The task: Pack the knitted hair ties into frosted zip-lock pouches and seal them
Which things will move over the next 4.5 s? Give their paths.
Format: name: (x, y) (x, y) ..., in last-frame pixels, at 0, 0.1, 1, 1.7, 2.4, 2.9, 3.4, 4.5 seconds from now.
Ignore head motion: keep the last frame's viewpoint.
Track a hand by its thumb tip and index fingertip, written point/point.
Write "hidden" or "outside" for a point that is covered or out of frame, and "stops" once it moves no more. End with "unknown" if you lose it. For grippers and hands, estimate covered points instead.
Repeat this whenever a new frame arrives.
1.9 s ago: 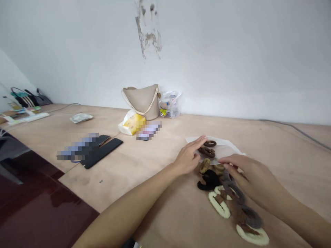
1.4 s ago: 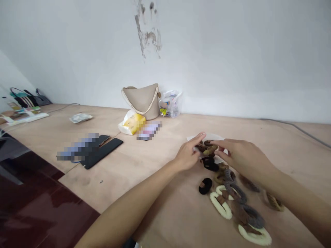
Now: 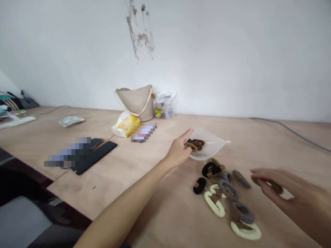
olive knitted hair tie: (275, 186) (221, 150) hidden (206, 150) (206, 150) hidden hidden hidden
olive knitted hair tie: (216, 178) (216, 178) (216, 178) (218, 187) (224, 172) (208, 150) (208, 150) hidden
black knitted hair tie: (209, 169) (209, 169) (209, 169) (209, 169) (209, 169) (207, 175) (215, 161) (215, 161)
right hand: (256, 180)/(248, 176) (233, 156)/(227, 153) unknown

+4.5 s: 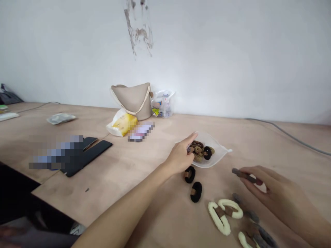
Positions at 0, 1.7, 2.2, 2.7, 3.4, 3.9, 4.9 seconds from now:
frosted zip-lock pouch: (207, 149) (211, 154) (215, 156) stops
cream knitted hair tie: (247, 240) (247, 240) (221, 178) (208, 148) (208, 148) (208, 148) hidden
cream knitted hair tie: (231, 208) (231, 208) (231, 208) (231, 205) (203, 157) hidden hidden
cream knitted hair tie: (219, 218) (219, 218) (219, 218) (219, 218) (216, 207) (208, 165) (208, 165)
cream knitted hair tie: hidden hidden hidden hidden hidden (225, 195) (213, 157)
gray knitted hair tie: (264, 236) (214, 150) (210, 157) hidden hidden hidden hidden
left hand: (188, 156)/(198, 133) (194, 159)/(203, 135) (193, 160)/(207, 138) (192, 163)/(206, 138) (192, 159)/(205, 137) (192, 159)/(204, 136) (195, 157)/(202, 134)
right hand: (243, 179)/(240, 176) (235, 166)/(229, 165) unknown

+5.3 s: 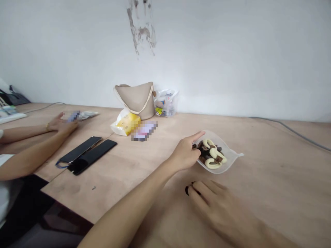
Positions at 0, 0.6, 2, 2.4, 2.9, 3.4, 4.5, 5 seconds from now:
frosted zip-lock pouch: (216, 153) (214, 147) (225, 152) (226, 158) (254, 166) (250, 209) (241, 198) (248, 198)
black knitted hair tie: (190, 189) (229, 178) (229, 178) hidden hidden hidden hidden hidden
left hand: (197, 152)/(206, 132) (192, 146)/(207, 132) (198, 148)/(196, 147) (201, 145)/(196, 133) (243, 150)/(240, 154) (248, 197)/(226, 157) (252, 226)/(221, 166) (222, 198)/(204, 158)
right hand: (203, 193)/(192, 193) (245, 156)/(238, 154) (257, 149)/(252, 152) (264, 149)/(256, 152) (288, 158)/(279, 160) unknown

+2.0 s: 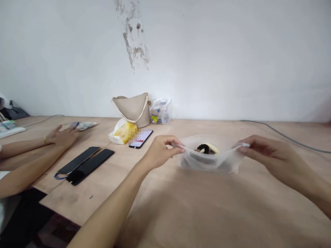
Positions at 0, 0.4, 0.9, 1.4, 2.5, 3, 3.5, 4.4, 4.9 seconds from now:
frosted zip-lock pouch: (209, 155) (211, 160) (235, 166) (230, 204) (230, 198) (234, 197) (204, 179) (226, 167) (211, 169)
left hand: (187, 152)/(186, 152) (189, 150)/(185, 138) (225, 152)/(224, 156) (228, 194)/(213, 159) (239, 224)/(213, 168) (211, 198)/(196, 161) (255, 211)/(253, 217) (193, 184)/(200, 190) (182, 170)/(181, 166)
right hand: (236, 150)/(234, 153) (242, 151)/(238, 154) (262, 157)/(257, 160) unknown

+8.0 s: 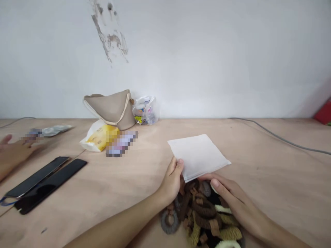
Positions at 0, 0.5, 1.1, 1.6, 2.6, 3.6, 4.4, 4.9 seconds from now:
frosted zip-lock pouch: (198, 156) (197, 165) (196, 163) (193, 163) (193, 162) (194, 161) (196, 163) (197, 160)
gray knitted hair tie: hidden (208, 200) (208, 200) (208, 200) (208, 200) (206, 197) (183, 155) (183, 155)
gray knitted hair tie: (176, 213) (176, 213) (176, 213) (176, 213) (176, 213) (176, 213) (177, 220) (186, 173)
left hand: (185, 157)/(188, 157) (181, 163)/(184, 162) (182, 178)/(193, 179) (170, 170)/(185, 155) (171, 174)/(187, 158) (174, 169)/(187, 154) (174, 170)/(186, 152) (173, 169)/(185, 150)
right hand: (210, 180)/(197, 180) (219, 185)/(208, 180) (213, 166)/(207, 164) (214, 169)/(201, 161) (228, 195)/(220, 194) (215, 197)/(202, 195) (177, 222)/(176, 222) (192, 188)/(187, 194)

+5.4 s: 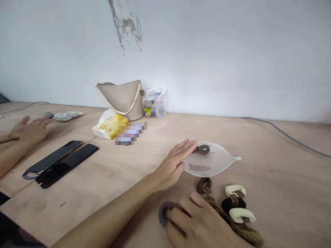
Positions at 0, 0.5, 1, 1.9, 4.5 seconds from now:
gray knitted hair tie: (167, 213) (164, 204) (159, 196) (163, 196) (202, 156)
left hand: (183, 161)/(199, 144) (183, 163)/(201, 145) (180, 164)/(203, 150) (178, 160)/(199, 144) (182, 169)/(204, 149)
right hand: (168, 220)/(176, 232) (163, 220)/(167, 222) (160, 218)/(165, 214) (161, 217)/(164, 213) (257, 210)/(256, 216)

